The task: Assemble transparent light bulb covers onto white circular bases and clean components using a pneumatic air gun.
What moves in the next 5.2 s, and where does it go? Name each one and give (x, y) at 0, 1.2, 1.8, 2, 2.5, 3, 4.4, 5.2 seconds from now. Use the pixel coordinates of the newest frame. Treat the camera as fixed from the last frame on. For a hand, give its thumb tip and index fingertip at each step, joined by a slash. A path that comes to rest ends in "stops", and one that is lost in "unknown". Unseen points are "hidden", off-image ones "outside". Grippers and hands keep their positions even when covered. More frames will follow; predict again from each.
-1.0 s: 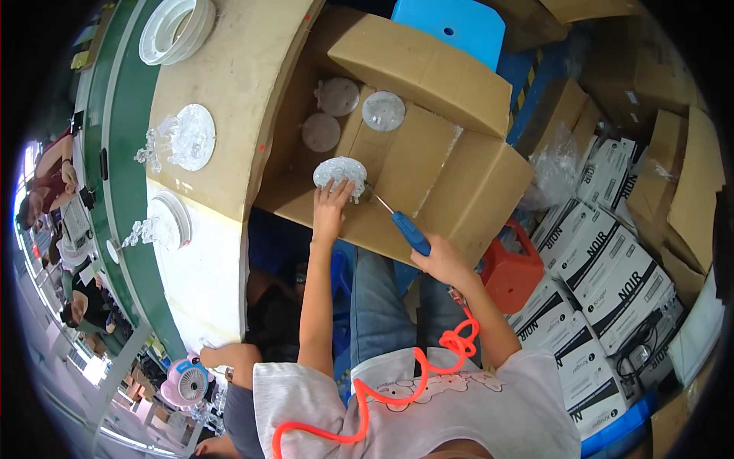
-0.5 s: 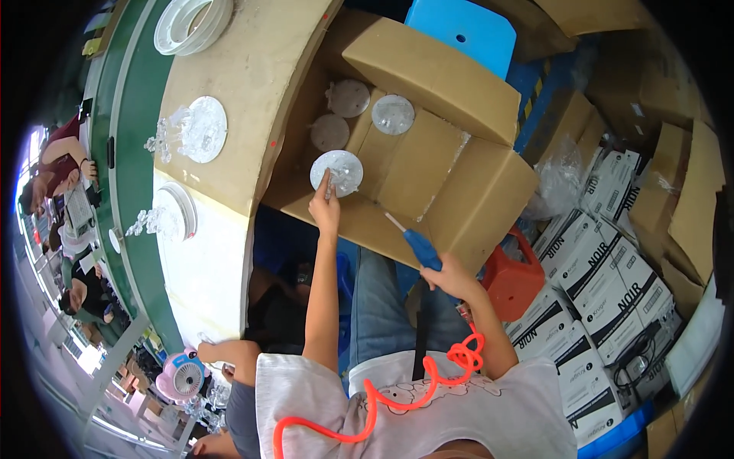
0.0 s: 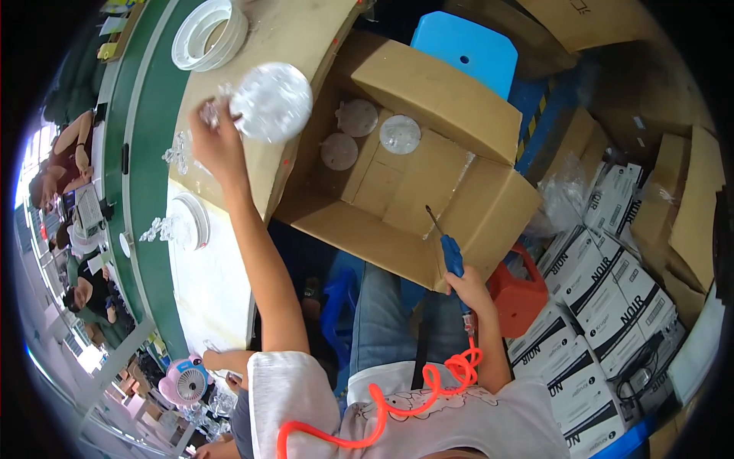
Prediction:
blue air gun with orange coiled hose: (452, 255) (415, 235) (426, 246) (413, 250) (424, 263) (437, 253) (420, 250) (425, 248)
white round base with clear ornament: (267, 103) (261, 88) stops
white round base with clear ornament: (400, 134) (380, 172) (356, 172) (352, 182) (357, 205) (222, 209) (229, 205) (229, 205)
white round base with clear ornament: (338, 151) (338, 151) (338, 151) (338, 151) (338, 151) (338, 151) (382, 183) (372, 201)
left hand: (228, 102)/(216, 100) (370, 168)/(368, 164) (353, 179)/(348, 172) (347, 186)/(342, 180) (345, 213)/(341, 204) (194, 208)/(193, 204) (372, 200)/(367, 185) (363, 215)/(363, 203)
right hand: (448, 273)/(448, 275) (412, 252)/(416, 255) (426, 266)/(431, 264) (414, 271)/(420, 264) (428, 280)/(432, 276) (436, 271)/(439, 272) (418, 267)/(421, 265) (423, 272)/(430, 268)

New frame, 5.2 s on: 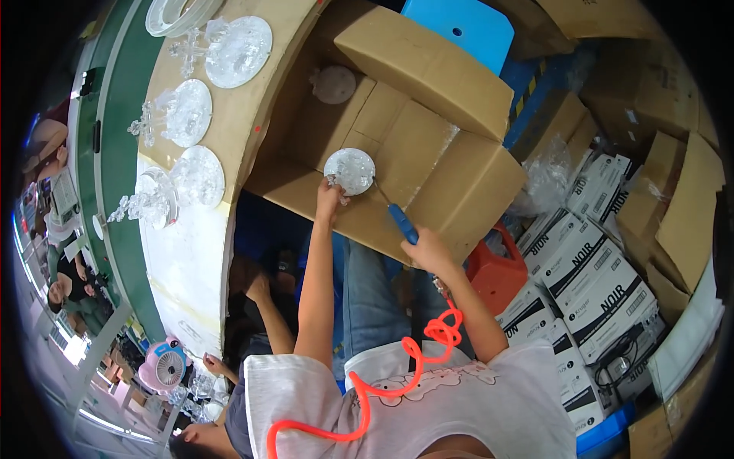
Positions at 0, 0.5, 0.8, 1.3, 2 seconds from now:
blue air gun with orange coiled hose: (403, 223) (431, 234) (427, 231) (424, 221) (393, 204)
white round base with clear ornament: (349, 172) (328, 191) (198, 257) (189, 246) (189, 246)
white round base with clear ornament: (334, 84) (334, 84) (334, 84) (334, 84) (346, 93)
left hand: (339, 187)/(338, 174) (303, 227)/(302, 200) (179, 283)/(176, 263) (171, 267)/(162, 264) (338, 90)/(328, 85)
right hand: (401, 247)/(407, 244) (429, 254)/(434, 253) (425, 250)/(429, 249) (418, 240)/(423, 240) (386, 219)/(389, 220)

